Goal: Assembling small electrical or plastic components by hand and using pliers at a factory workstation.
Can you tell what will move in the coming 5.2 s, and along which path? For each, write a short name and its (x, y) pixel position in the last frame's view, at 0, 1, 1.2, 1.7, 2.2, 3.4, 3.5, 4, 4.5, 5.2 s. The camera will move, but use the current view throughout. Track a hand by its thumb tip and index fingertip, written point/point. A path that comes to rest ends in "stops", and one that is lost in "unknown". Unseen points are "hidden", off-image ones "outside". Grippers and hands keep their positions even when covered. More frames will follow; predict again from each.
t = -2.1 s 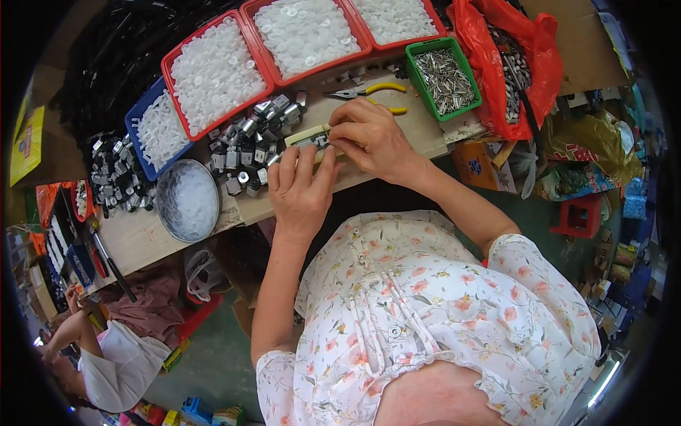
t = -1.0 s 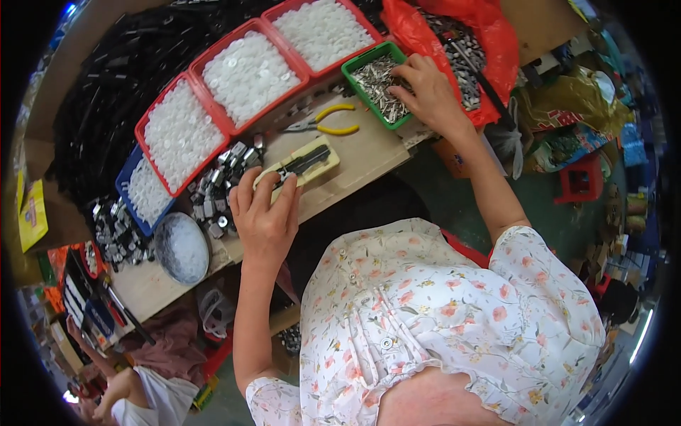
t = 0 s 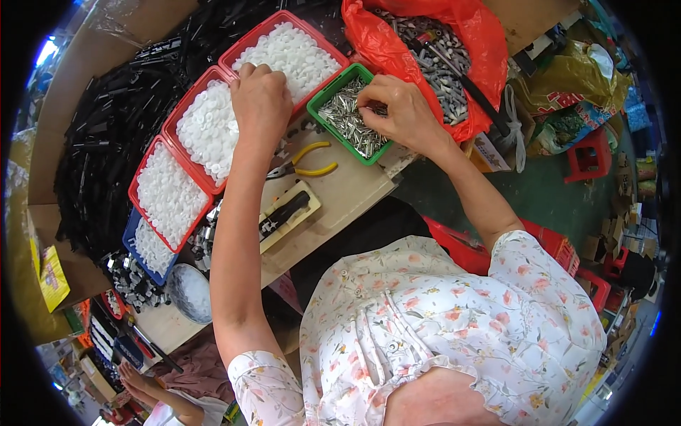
small metal pin: (369, 105) (234, 209) (235, 209) (257, 210) (256, 228) (278, 215) (278, 216) hidden hidden hidden
small white plastic gear: hidden (236, 209) (236, 209) (254, 212) (254, 229) (277, 217) (276, 217) hidden hidden hidden
left hand: (281, 86)/(281, 85) (235, 214)/(233, 205) (239, 215)/(235, 208) (263, 223)/(246, 210) (265, 232)/(249, 220) (293, 234)/(285, 223) (295, 233)/(286, 222) (291, 234)/(283, 225) (289, 232)/(279, 224) (153, 250)/(148, 240)
right hand: (368, 110)/(366, 102) (248, 209)/(232, 206) (254, 211)/(238, 213) (268, 210)/(259, 204) (266, 228)/(257, 223) (292, 210)/(285, 205) (291, 210)/(282, 204) (301, 218)/(285, 212) (422, 60)/(418, 44) (449, 49)/(437, 35)

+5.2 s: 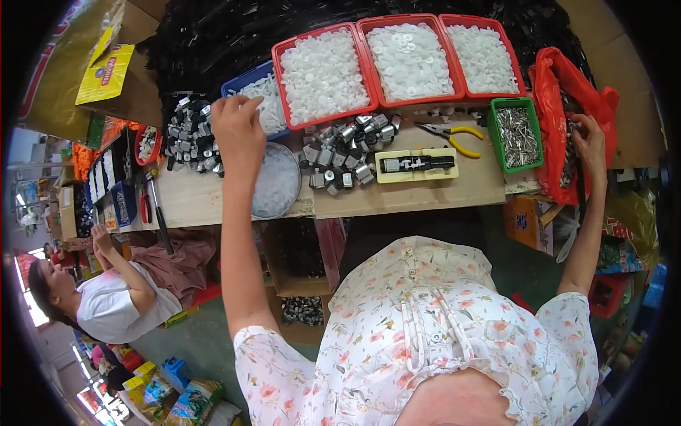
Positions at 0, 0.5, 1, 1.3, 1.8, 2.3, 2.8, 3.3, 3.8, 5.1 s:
thin white plastic stem: hidden (261, 86) (233, 86) (239, 138) (257, 145) (279, 154) (242, 171) (238, 165) (239, 168) (242, 203)
grey metal sleeve part: hidden hidden hidden (568, 107) (555, 110) (486, 123) (452, 144) (449, 145) (451, 147) (437, 149)
left hand: (256, 113)/(261, 99) (262, 91)/(263, 84) (230, 86)/(231, 80) (236, 143)/(233, 134) (260, 156)/(261, 149) (269, 160)/(264, 154) (233, 170)/(231, 165) (229, 168)/(227, 163) (231, 174)/(229, 167) (233, 213)/(236, 208)
right hand: (578, 133)/(576, 118) (573, 133)/(572, 121) (570, 123)/(568, 111) (570, 112)/(566, 100) (560, 117)/(556, 103) (491, 131)/(485, 113) (456, 151)/(447, 135) (455, 151)/(448, 138) (457, 153)/(451, 139) (443, 154)/(435, 141)

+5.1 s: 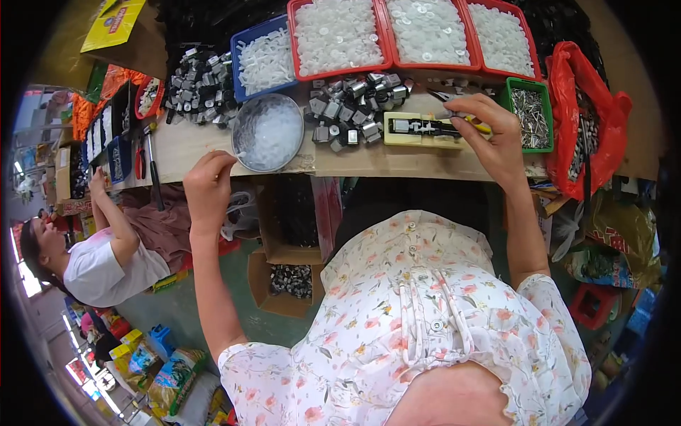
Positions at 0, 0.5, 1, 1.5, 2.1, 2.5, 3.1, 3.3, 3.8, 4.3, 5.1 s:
thin white plastic stem: (239, 155) (236, 145) (233, 136) (253, 135) (379, 125) (390, 121) (397, 124) (410, 125) (437, 139) (428, 126) hidden
grey metal sleeve part: (450, 114) (431, 119) (438, 122) (424, 121) (408, 122) (418, 119) (421, 127) (433, 130) (458, 140) (449, 130) (447, 128)
left hand: (228, 165)/(232, 160) (229, 148)/(226, 144) (226, 128)/(225, 139) (245, 133)/(247, 131) (360, 134)/(352, 116) (381, 131)/(371, 103) (394, 136)/(386, 106) (407, 135)/(405, 112) (426, 142)/(434, 126) (420, 136)/(421, 120) (427, 132)/(432, 123)
right hand: (456, 121)/(449, 106) (433, 126)/(433, 110) (445, 126)/(445, 110) (432, 124)/(426, 109) (424, 126)/(415, 109) (435, 125)/(425, 109) (434, 142)/(430, 119) (445, 146)/(443, 124) (466, 155)/(464, 136) (465, 146)/(465, 127) (457, 147)/(460, 138)

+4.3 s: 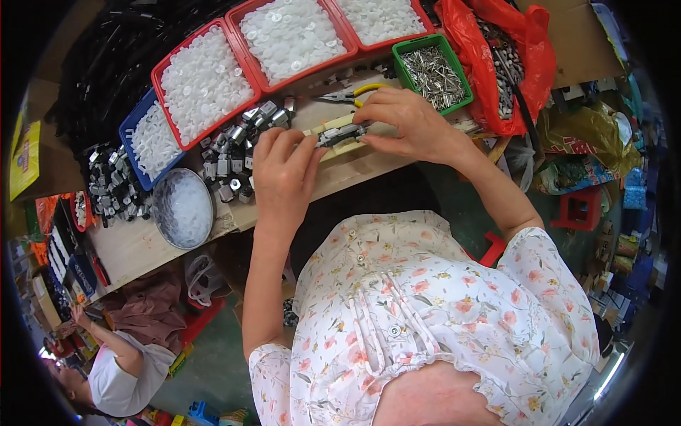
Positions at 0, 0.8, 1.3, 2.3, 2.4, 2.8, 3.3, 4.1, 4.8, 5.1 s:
long black plastic cover: hidden hidden hidden outside outside (250, 57) (275, 101) (227, 53) stops
left hand: (319, 152)/(311, 136) (325, 143)/(326, 133) (321, 151)/(319, 140) (286, 160)/(283, 146) (280, 164)/(276, 149) (238, 122)/(212, 98) (234, 108)/(245, 97) (226, 156)/(211, 137) (245, 157)/(229, 136) (255, 149)/(242, 131)
right hand: (371, 140)/(363, 121) (364, 144)/(362, 133) (365, 63)/(363, 53) outside outside (274, 63)/(260, 36) (303, 110)/(281, 79) (243, 24)/(213, 22) outside outside

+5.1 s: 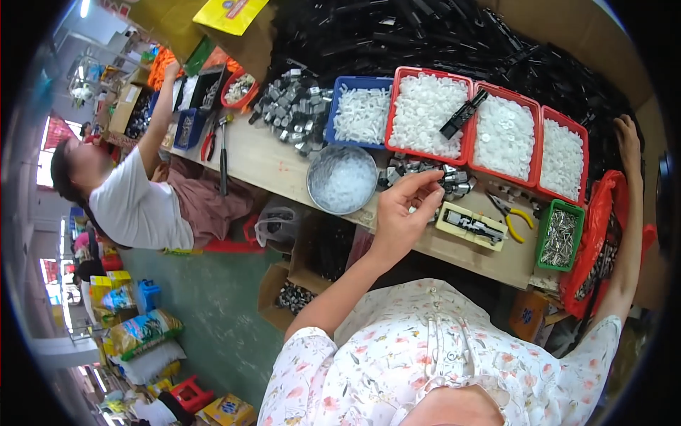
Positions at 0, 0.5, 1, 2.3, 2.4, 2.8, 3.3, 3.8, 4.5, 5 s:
small hammer with black grip: (601, 277) (601, 277) (601, 277) (601, 277) (601, 277) (600, 271) (538, 273) (512, 266) (504, 252) (519, 253)
long black plastic cover: hidden (486, 214) (484, 220) (472, 222) (472, 223) (477, 223) (479, 223) (475, 224) (468, 218) (473, 221)
left hand: (438, 195)/(438, 175) (469, 216)/(471, 192) (438, 219)/(435, 196) (459, 234)/(464, 221) (458, 231)/(462, 218) (461, 225)/(467, 216) (464, 225)/(470, 217) (463, 227)/(469, 219) (467, 250)/(475, 234) (460, 249)/(471, 234)
right hand: (621, 129)/(619, 118) (489, 227)/(484, 200) (483, 235)/(491, 214) (501, 235)/(510, 217) (565, 238)/(572, 229) (601, 261)/(607, 261) (538, 269)/(542, 260) (507, 265)/(513, 260) (497, 247)/(501, 235) (502, 242)/(509, 224)

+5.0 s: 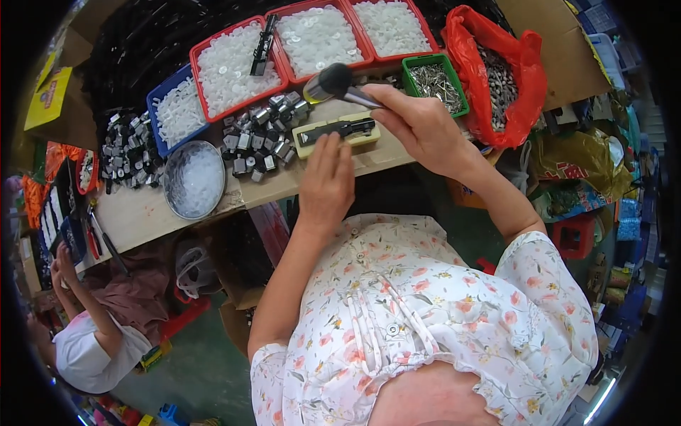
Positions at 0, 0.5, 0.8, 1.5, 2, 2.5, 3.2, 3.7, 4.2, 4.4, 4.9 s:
yellow-handled pliers: (371, 100) (371, 100) (371, 100) (371, 100) (371, 97) (366, 102) (387, 81) (394, 96) (380, 133) (384, 139) (382, 161)
small hammer with black grip: (381, 105) (387, 140) (402, 132) (504, 86) (506, 96) stops
black housing with motor: hidden hidden hidden hidden (321, 127) (313, 148) (368, 139) (356, 159) (336, 145) (337, 149) (339, 190)
long black plastic cover: (335, 130) (334, 133) (335, 131) (343, 128) (317, 128) (311, 152) (362, 142) (349, 162) (331, 149) (332, 153) (335, 195)
left hand: (343, 164)/(342, 142) (325, 157)/(326, 139) (338, 150)/(336, 135) (338, 138)/(340, 120) (330, 131)/(317, 105) (308, 132)/(319, 129) (374, 141)/(375, 137) (361, 166)/(366, 154) (345, 147)/(339, 129) (346, 151)/(342, 137) (329, 167)/(354, 188)
right hand: (371, 122)/(365, 102) (393, 149)/(386, 131) (406, 140)/(400, 121) (501, 83)/(505, 76) (394, 115)/(387, 103) (386, 111)/(385, 108) (408, 120)/(380, 120) (385, 123)/(370, 138) (385, 162)/(385, 142) (387, 167)/(392, 150) (388, 183)/(395, 166)

